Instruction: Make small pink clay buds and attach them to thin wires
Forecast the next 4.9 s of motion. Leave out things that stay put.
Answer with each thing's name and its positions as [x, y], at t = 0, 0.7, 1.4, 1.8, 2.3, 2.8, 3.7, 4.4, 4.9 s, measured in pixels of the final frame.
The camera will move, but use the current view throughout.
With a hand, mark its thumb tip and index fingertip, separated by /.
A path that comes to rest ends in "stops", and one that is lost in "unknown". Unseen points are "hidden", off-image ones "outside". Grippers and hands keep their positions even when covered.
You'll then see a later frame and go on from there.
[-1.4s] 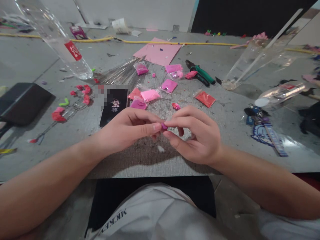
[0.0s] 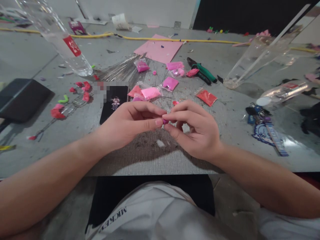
small magenta clay bud: [165, 121] [164, 121] [163, 119] [166, 118] [170, 109] [162, 123] [169, 107] hidden hidden
wire ornament with pink and red clay flowers: [175, 103] [175, 103] [175, 103] [175, 103] [175, 103] [175, 103] [175, 103] [175, 103] [197, 120]
magenta clay lump: hidden hidden hidden hidden [155, 120] [151, 109] [155, 121] [160, 133] [160, 133]
left hand: [165, 124]/[166, 117] [168, 123]/[166, 114] [167, 122]/[164, 114] [165, 120]/[164, 113] [156, 121]/[158, 117] [153, 113]/[154, 109] [158, 125]/[161, 125] [172, 110]/[179, 101] [175, 115]/[172, 117]
right hand: [167, 125]/[162, 123] [166, 123]/[164, 122] [166, 122]/[163, 122] [168, 120]/[168, 120] [170, 108]/[169, 108] [160, 125]/[162, 122] [169, 107]/[170, 108] [202, 71]/[206, 71] [201, 71]/[202, 76]

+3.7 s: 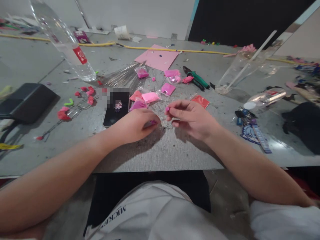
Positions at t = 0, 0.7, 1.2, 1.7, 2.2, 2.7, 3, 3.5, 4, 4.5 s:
small magenta clay bud: [167, 109] hidden hidden [189, 87] [182, 95] [182, 94] [181, 95] [182, 95] [180, 97] [179, 96]
wire ornament with pink and red clay flowers: [172, 106] [172, 106] [190, 121] [165, 85] [168, 87] [171, 89] [172, 90] [171, 90] [170, 93] [171, 93]
magenta clay lump: [154, 123] [159, 133] stops
left hand: [157, 126]/[160, 127] [170, 112]/[176, 105] [172, 118]/[170, 119] [152, 98]/[150, 104] [155, 104]/[153, 110] [156, 106]/[154, 111] stops
right hand: [167, 110]/[168, 111] [195, 80]/[198, 79] [194, 80]/[196, 84] [186, 90]/[189, 89] [179, 98]/[181, 94] [180, 98]/[181, 94] [179, 99]/[180, 95] [180, 98]/[183, 97] [180, 97]/[183, 96] [180, 96]/[179, 98]

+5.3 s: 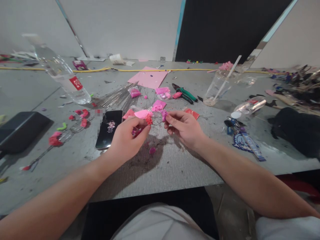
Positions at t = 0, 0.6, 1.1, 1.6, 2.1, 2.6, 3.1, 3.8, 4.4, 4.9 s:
small magenta clay bud: [165, 115] [160, 121] [159, 122] hidden hidden hidden hidden hidden hidden hidden
wire ornament with pink and red clay flowers: [156, 117] [153, 127] [152, 130] [143, 129] [158, 136] [149, 127] stops
magenta clay lump: [153, 151] hidden hidden [152, 152] [156, 132] [155, 131] [156, 132] hidden hidden hidden
left hand: [148, 127]/[146, 131] [162, 142]/[156, 124] [161, 144]/[154, 123] [146, 138]/[134, 110] [154, 139]/[152, 120] [159, 133]/[157, 127] [163, 140]/[159, 140] [152, 143]/[148, 145] [143, 135]/[140, 138] [144, 127]/[139, 133]
right hand: [165, 117]/[164, 119] [159, 124]/[162, 132] [158, 127]/[160, 131] [153, 156]/[152, 152] [160, 131]/[153, 130] [159, 133]/[155, 133] [160, 140]/[162, 143] [162, 123]/[168, 126] [151, 146]/[153, 146] [154, 143]/[155, 144]

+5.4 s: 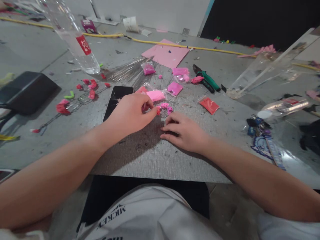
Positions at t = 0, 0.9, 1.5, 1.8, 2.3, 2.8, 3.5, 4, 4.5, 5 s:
magenta clay lump: hidden [145, 103] [166, 116] [169, 120] [169, 122] [151, 107] [144, 106] [145, 111] hidden hidden
left hand: [156, 110]/[150, 116] [150, 110]/[154, 104] [170, 121]/[169, 116] [174, 125]/[170, 123] [174, 129]/[172, 125] [158, 112]/[154, 114] [143, 109]/[146, 106] [145, 112]/[144, 113] [170, 128]/[173, 128] [173, 126]/[169, 131]
right hand: [161, 137]/[161, 133] [164, 134]/[169, 133] [170, 124]/[169, 121] [174, 126]/[170, 125] [174, 129]/[172, 132] [177, 116]/[174, 120] [173, 121]/[171, 120] [169, 122]/[174, 125] [175, 116]/[170, 114] [178, 115]/[174, 113]

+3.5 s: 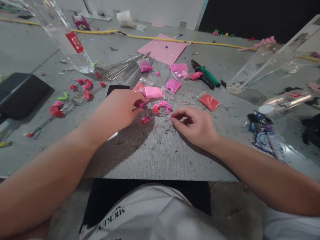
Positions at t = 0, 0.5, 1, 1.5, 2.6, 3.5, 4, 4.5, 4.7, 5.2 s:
tiny magenta clay bud: [170, 118] [172, 118] [173, 117] [173, 117] [175, 123] [173, 128] [172, 129] [171, 131] [170, 132] [173, 128]
left hand: [140, 109]/[143, 105] [143, 111]/[141, 112] [168, 128]/[172, 127] [171, 126]/[168, 130] [171, 128]/[169, 131] [172, 129]/[168, 132] [172, 136]/[168, 142] [174, 132]/[170, 137] [172, 134]/[168, 138] [168, 126]/[168, 130]
right hand: [172, 120]/[170, 118] [168, 121]/[173, 123] [174, 115]/[169, 112] [177, 114]/[172, 111] [178, 124]/[172, 125] [173, 128]/[176, 128] [174, 138]/[163, 133] [175, 133]/[164, 130] [171, 134]/[165, 130] [171, 131]/[170, 120]

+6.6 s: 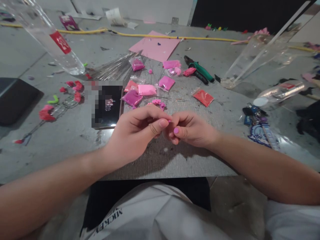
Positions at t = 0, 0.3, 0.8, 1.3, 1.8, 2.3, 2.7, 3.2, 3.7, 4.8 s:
magenta clay lump: [135, 109] [135, 109] [135, 109] [135, 109] [135, 109] [135, 109] [135, 109] [135, 109] [135, 109] [160, 117]
tiny magenta clay bud: [176, 131] [176, 132] [176, 132] [177, 130] [176, 130] [174, 128] [172, 123] [177, 140] hidden [170, 148]
left hand: [173, 123]/[172, 124] [177, 128]/[177, 129] [176, 133]/[179, 134] [175, 136]/[183, 132] [176, 137]/[180, 133] [174, 138]/[177, 127] [172, 131]/[172, 126] [172, 142]/[178, 144] [155, 136]/[166, 141] [163, 122]/[165, 115]
right hand: [173, 134]/[173, 135] [171, 134]/[173, 135] [171, 135]/[175, 136] [172, 132]/[173, 137] [172, 131]/[172, 136] [170, 129]/[171, 135] [169, 122]/[171, 131] [185, 95]/[179, 116] [173, 103]/[174, 117] [167, 120]/[163, 116]

